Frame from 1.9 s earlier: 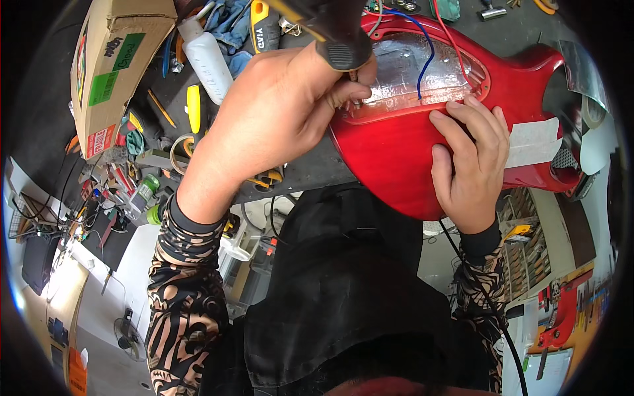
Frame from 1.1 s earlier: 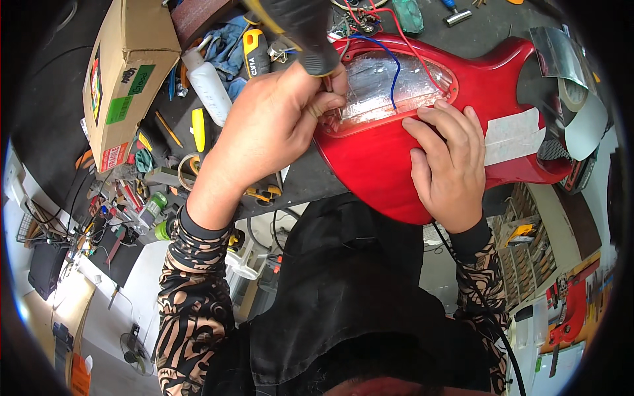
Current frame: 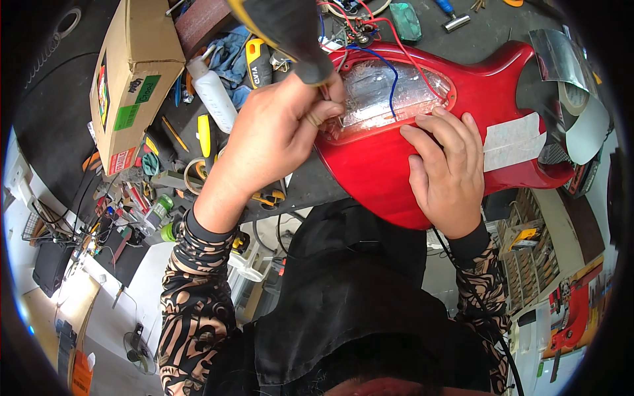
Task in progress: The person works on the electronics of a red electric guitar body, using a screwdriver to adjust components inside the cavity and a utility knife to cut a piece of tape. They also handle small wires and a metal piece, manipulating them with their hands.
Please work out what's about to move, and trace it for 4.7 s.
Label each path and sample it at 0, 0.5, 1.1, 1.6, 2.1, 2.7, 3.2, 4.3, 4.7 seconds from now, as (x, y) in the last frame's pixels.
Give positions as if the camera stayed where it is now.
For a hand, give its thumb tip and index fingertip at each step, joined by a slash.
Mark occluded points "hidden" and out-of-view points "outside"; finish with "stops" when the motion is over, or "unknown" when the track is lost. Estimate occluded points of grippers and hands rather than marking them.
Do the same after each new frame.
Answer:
black and yellow Ingco screwdriver: (305, 55) (300, 56) (331, 58) (331, 54) (336, 57) (283, 122) (293, 124) (275, 125) (272, 126)
left hand: (330, 103)/(326, 102) (327, 100)/(324, 101) (330, 101)/(333, 97) (328, 98)/(332, 94) (327, 95)/(330, 95) (324, 171)/(311, 172) (358, 164)/(324, 139) (351, 170)/(317, 146) (352, 173)/(315, 145)
right hand: (420, 154)/(408, 129) (377, 166)/(371, 131) (350, 163)/(359, 118) (348, 161)/(361, 119) (350, 161)/(360, 117) (366, 133)/(355, 125) (378, 153)/(353, 133) (392, 153)/(357, 132) (385, 154)/(351, 130)

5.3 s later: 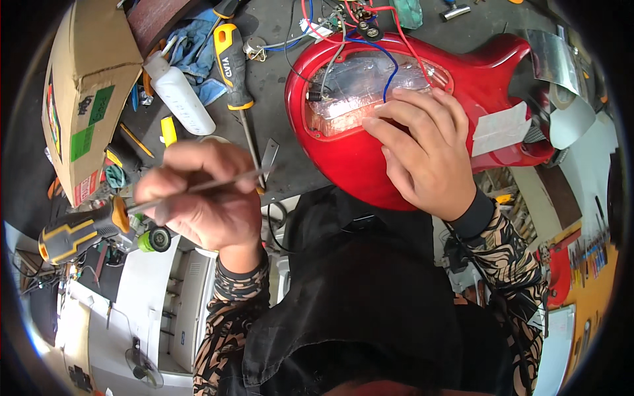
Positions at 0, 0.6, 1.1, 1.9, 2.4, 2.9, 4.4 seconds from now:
black and yellow Ingco screwdriver: (111, 218) (200, 153) (209, 163) (230, 62) (287, 40) (279, 36) (281, 50)
left hand: (149, 227)/(180, 179) (324, 121)/(307, 110) (329, 123)/(317, 115) (339, 104)/(326, 104) (346, 95)/(336, 99) (347, 92)/(335, 94) (349, 102)/(338, 106)
right hand: (399, 148)/(375, 125) (395, 148)/(376, 121) (393, 148)/(375, 122) (393, 145)/(379, 122) (397, 144)/(387, 122) stops

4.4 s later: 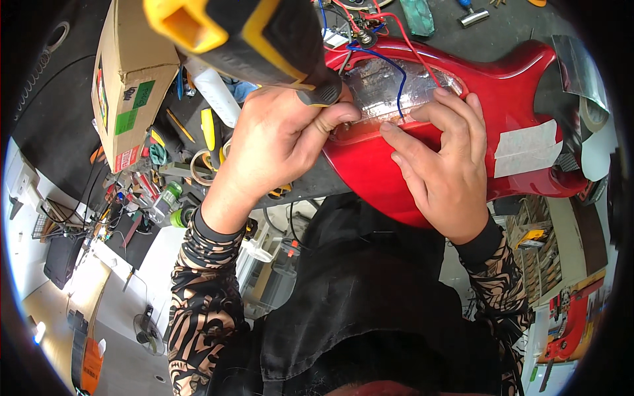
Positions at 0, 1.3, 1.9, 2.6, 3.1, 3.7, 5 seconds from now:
black and yellow Ingco screwdriver: (282, 57) (310, 51) (313, 49) (262, 52) (135, 157) (99, 203) (184, 166)
left hand: (346, 107)/(338, 111) (344, 106)/(338, 104) (342, 105)/(337, 98) (316, 98)/(311, 103) (223, 137)/(232, 127) (187, 182)/(207, 161) (213, 186)/(229, 176)
right hand: (409, 152)/(393, 130) (407, 152)/(388, 125) (407, 149)/(391, 129) (401, 149)/(384, 124) (399, 162)/(378, 137) (400, 160)/(383, 140) (398, 80)/(352, 63)

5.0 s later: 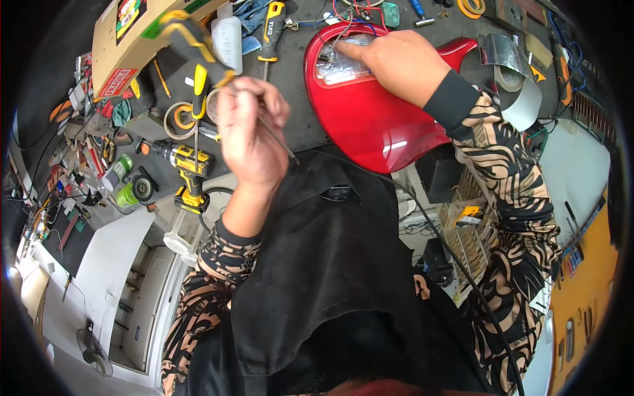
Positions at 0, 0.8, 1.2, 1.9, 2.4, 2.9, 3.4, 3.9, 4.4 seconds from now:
black and yellow Ingco screwdriver: (218, 71) (407, 117) (415, 114) (418, 112) (422, 107) (425, 104) (458, 127) (259, 67) (254, 51)
left hand: (240, 92)/(255, 88) (369, 100)/(384, 80) (366, 102)/(380, 80) (361, 100)/(376, 76) (364, 95)/(379, 73) (365, 93)/(381, 71) (385, 112)/(404, 88) (280, 119)/(281, 108) (276, 94)/(273, 80)
right hand: (373, 55)/(343, 42) (383, 114)/(387, 73) (387, 145)/(394, 106) (392, 135)/(394, 103) (396, 133)/(399, 95) (398, 131)/(402, 94) (417, 155)/(429, 117) (503, 126)/(508, 112) (517, 113)/(532, 101)

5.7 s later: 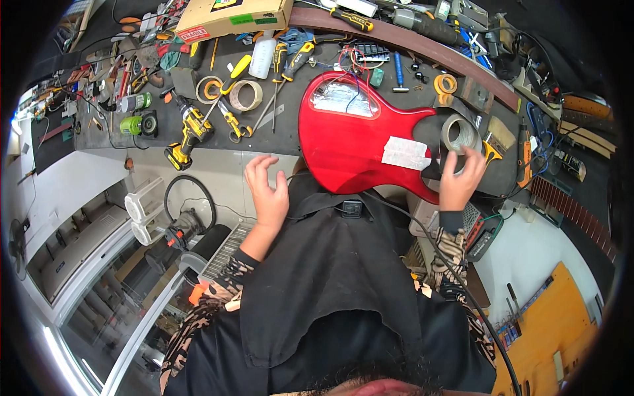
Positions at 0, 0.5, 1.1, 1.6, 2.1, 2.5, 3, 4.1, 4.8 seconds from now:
yellow-handled scissors: (232, 121) (232, 121) (232, 121) (232, 121) (232, 121) (232, 121) (232, 121) (249, 136) (380, 199)
roll of silver foil tape with loose end: (460, 136) (463, 142) (465, 134) (463, 129) (458, 120) (455, 132) (457, 145) (462, 142) (445, 145)
left hand: (281, 170)/(275, 158) (269, 109)/(271, 103) (265, 191)/(268, 188) (236, 197)/(238, 195) (228, 183)/(230, 180) (216, 71)/(220, 62) (238, 69)/(237, 57) (250, 147)/(239, 133) (386, 221)/(377, 200)
right hand: (453, 151)/(465, 146) (449, 115)/(460, 91) (478, 103)/(481, 100) (469, 107)/(470, 92) (450, 129)/(456, 99) (435, 152)/(451, 122) (442, 174)/(451, 148) (452, 125)/(451, 120) (444, 131)/(436, 119)

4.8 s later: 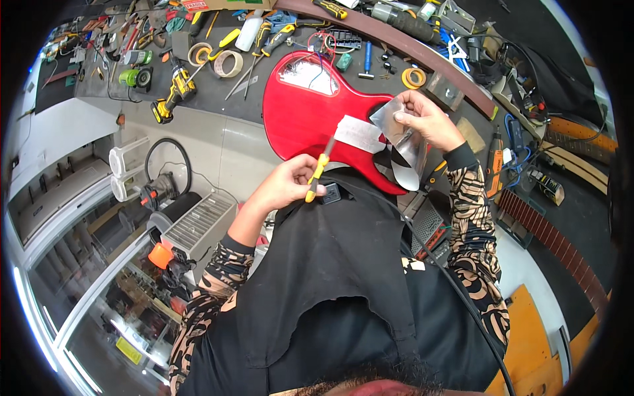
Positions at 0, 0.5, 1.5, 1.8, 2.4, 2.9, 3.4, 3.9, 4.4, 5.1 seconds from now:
yellow-handled scissors: (320, 168) (343, 168) (347, 165) stops
roll of silver foil tape with loose end: (401, 134) (398, 145) (394, 152) (392, 150) (390, 148) (389, 149) (390, 149) (390, 147) (391, 149) (391, 153)
left hand: (324, 192)/(320, 172) (346, 192)/(341, 172) (353, 184)/(348, 169) (352, 184)/(348, 167) (352, 182)/(346, 168) (352, 183)/(348, 167) (352, 182)/(347, 167) (350, 182)/(347, 165) (348, 184)/(350, 161) (353, 182)/(355, 162)
right hand: (396, 114)/(392, 104) (388, 124)/(385, 106) (379, 132)/(377, 114) (379, 132)/(376, 114) (378, 131)/(376, 113) (378, 130)/(376, 112) (379, 130)/(376, 112) (379, 129)/(377, 112) (379, 130)/(376, 113) (378, 134)/(376, 117)

